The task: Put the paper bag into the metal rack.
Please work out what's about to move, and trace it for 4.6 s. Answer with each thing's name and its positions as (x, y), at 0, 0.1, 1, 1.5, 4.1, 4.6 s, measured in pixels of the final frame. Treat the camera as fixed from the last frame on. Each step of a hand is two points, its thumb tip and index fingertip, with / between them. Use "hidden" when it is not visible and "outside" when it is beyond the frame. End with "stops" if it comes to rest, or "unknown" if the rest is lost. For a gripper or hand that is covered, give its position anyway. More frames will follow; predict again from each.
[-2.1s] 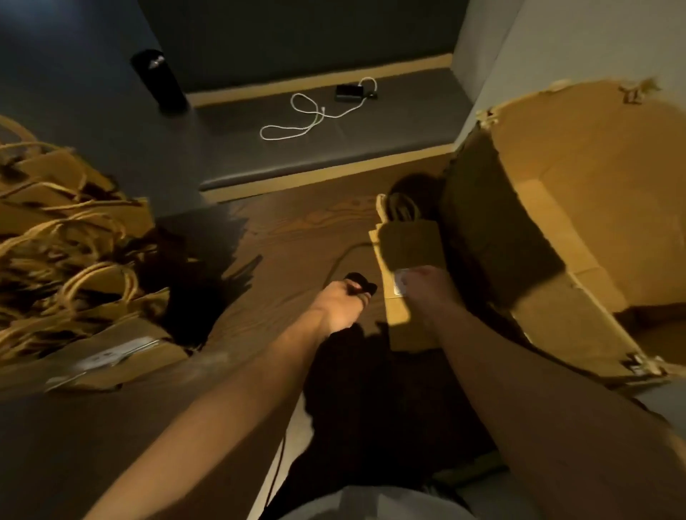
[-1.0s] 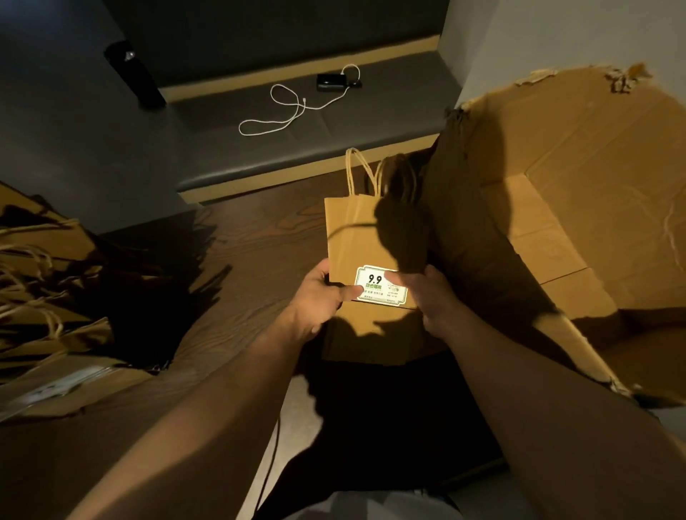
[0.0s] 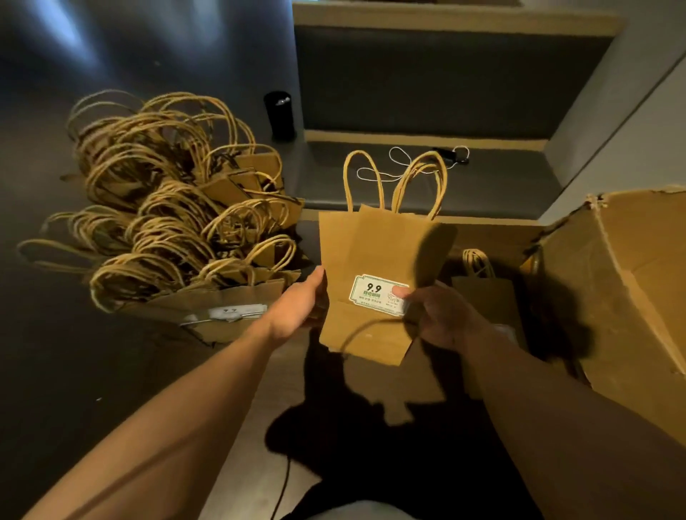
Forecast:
bunch of small brown paper bags with label: (377, 281) (369, 280) (285, 267) (311, 251) (230, 301) (231, 304)
left hand: (324, 267)/(347, 292) (307, 298)/(319, 311) (232, 299)/(255, 320) (235, 311)/(241, 309) (182, 312)/(167, 317) (167, 306)/(170, 313)
right hand: (392, 296)/(381, 284) (380, 298)/(371, 282) (314, 273)/(296, 261) (331, 267)/(318, 254) (254, 289)/(255, 288) (262, 297)/(270, 292)

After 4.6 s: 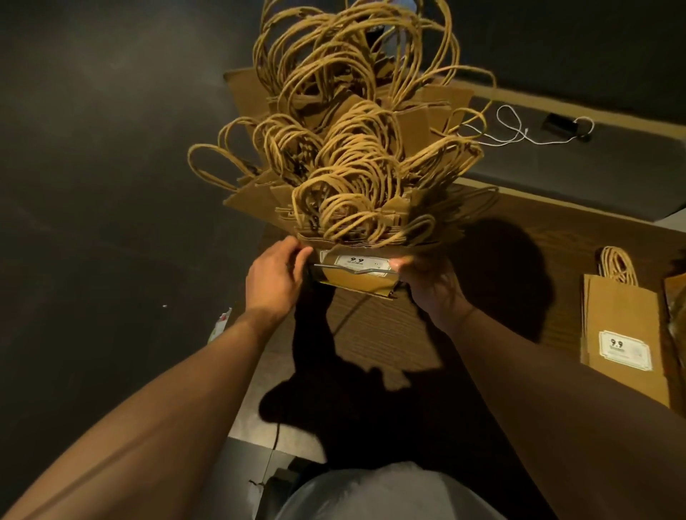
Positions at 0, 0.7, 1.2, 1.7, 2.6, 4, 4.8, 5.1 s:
bunch of small brown paper bags with label: (359, 257) (342, 260) stops
bunch of small brown paper bags with label: (624, 340) (624, 340) (624, 340) (631, 346) (644, 302) (485, 219) (438, 223) (417, 236)
left hand: (307, 247)/(304, 254) (416, 324)/(422, 326) (579, 342)/(574, 342) (616, 353)/(577, 329) (611, 317)/(627, 297) (351, 260)/(364, 261) (339, 255)/(352, 256) (345, 250)/(358, 259)
right hand: (394, 257)/(397, 252) (466, 286)/(454, 276) (643, 348)/(632, 338) (646, 355)/(671, 357) (646, 312)/(639, 309) (470, 254)/(455, 236) (437, 240)/(436, 215) (420, 247)/(413, 233)

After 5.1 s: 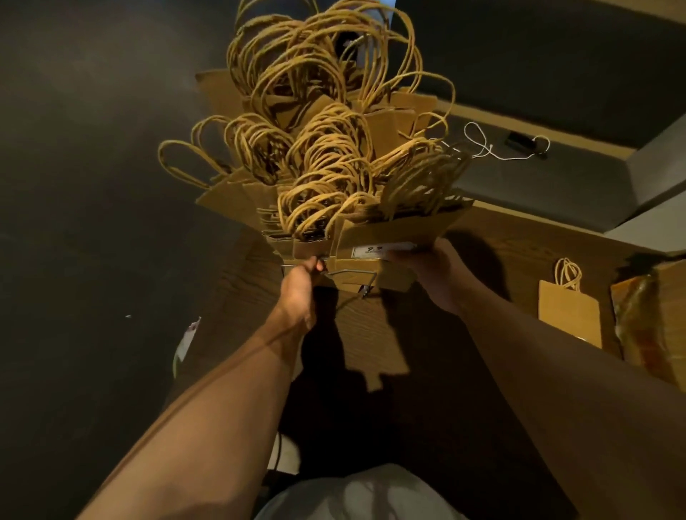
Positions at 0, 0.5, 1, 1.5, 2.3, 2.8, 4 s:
bunch of small brown paper bags with label: (388, 244) (353, 257) (328, 264) (319, 264) stops
left hand: (319, 258)/(332, 267) (316, 293)/(317, 279) (279, 268)/(279, 266) (266, 264)/(272, 272) (327, 311)/(331, 310) (488, 332)/(491, 339) (537, 321)/(537, 318)
right hand: (391, 255)/(384, 242) (370, 263)/(373, 251) (346, 261)/(355, 261) (346, 263)/(357, 253) (388, 276)/(386, 275) (533, 313)/(525, 308) (562, 336)/(553, 326)

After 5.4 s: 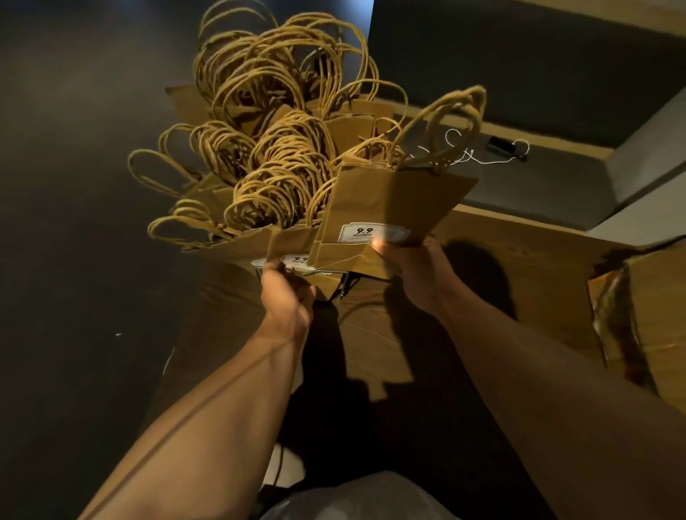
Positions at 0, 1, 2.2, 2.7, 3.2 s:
bunch of small brown paper bags with label: (384, 222) (322, 265) (299, 278) (297, 276) (297, 273)
stack of small brown paper bags: (273, 180) (273, 180) (273, 180) (293, 194) (288, 196)
left hand: (285, 258)/(294, 259) (283, 274)/(293, 273) (276, 281)/(271, 273) (283, 273)/(268, 255) (263, 243)/(244, 229)
right hand: (378, 249)/(379, 238) (346, 262)/(348, 259) (314, 268)/(327, 271) (333, 272)/(342, 261) (316, 249)/(349, 230)

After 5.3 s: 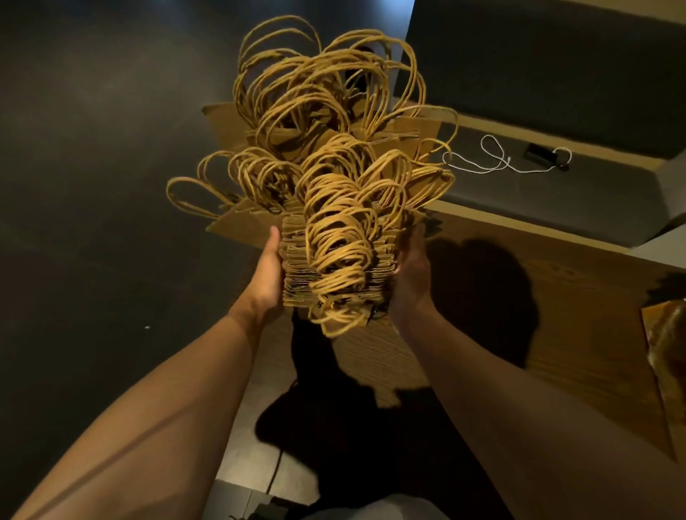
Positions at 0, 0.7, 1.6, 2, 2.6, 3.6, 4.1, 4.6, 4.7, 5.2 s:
stack of small brown paper bags: (338, 225) (332, 230) (337, 234) (338, 238) (338, 236) (337, 249) (339, 254) stops
stack of large brown paper bags: (325, 120) (325, 120) (325, 120) (325, 120) (325, 120) (325, 120) (325, 120) (325, 120) (325, 120) (332, 133)
left hand: (286, 231)/(319, 238) (279, 213)/(310, 230) (219, 207)/(213, 212) (277, 194)/(284, 192) (296, 187)/(298, 179) (283, 186)/(316, 205) (271, 221)/(314, 233) (300, 262)/(309, 262) (283, 244)/(296, 247) (288, 205)/(280, 202)
right hand: (408, 222)/(381, 223) (386, 205)/(372, 217) (392, 228)/(393, 212) (396, 212)/(381, 197) (389, 172)/(385, 198) (390, 194)/(378, 208) (395, 219)/(369, 229) (387, 261)/(368, 260) (394, 248)/(396, 239) (404, 220)/(405, 215)

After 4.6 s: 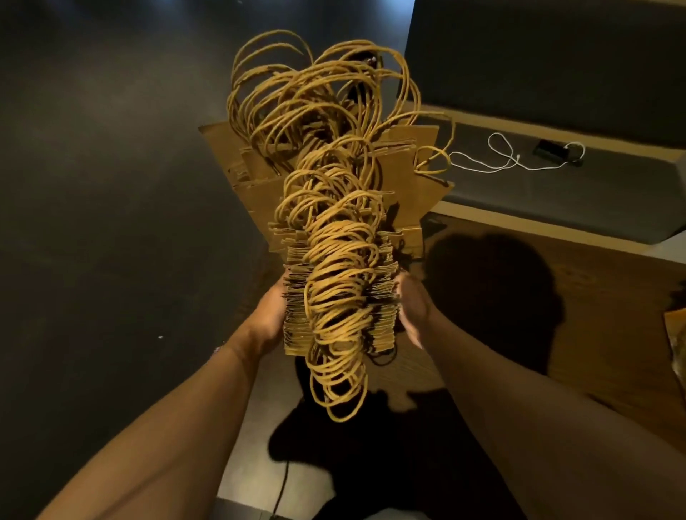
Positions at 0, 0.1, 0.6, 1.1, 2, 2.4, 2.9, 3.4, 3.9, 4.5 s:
stack of large brown paper bags: (327, 145) (327, 145) (326, 150) (322, 155) (330, 150) (332, 148) (341, 141) (331, 147) (339, 144) (338, 143)
left hand: (301, 277)/(311, 275) (284, 259)/(298, 261) (289, 219)/(281, 215) (265, 242)/(266, 243) (264, 198)/(260, 196) (280, 220)/(274, 205) (269, 217)/(276, 222) (269, 202)/(270, 201) (257, 150)/(285, 166) (250, 151)/(289, 159)
right hand: (390, 273)/(371, 273) (398, 259)/(400, 249) (408, 230)/(408, 224) (405, 227)/(400, 219) (409, 234)/(408, 230) (401, 222)/(408, 218) (410, 211)/(408, 199) (396, 205)/(397, 201) (397, 198)/(401, 184) (405, 193)/(397, 183)

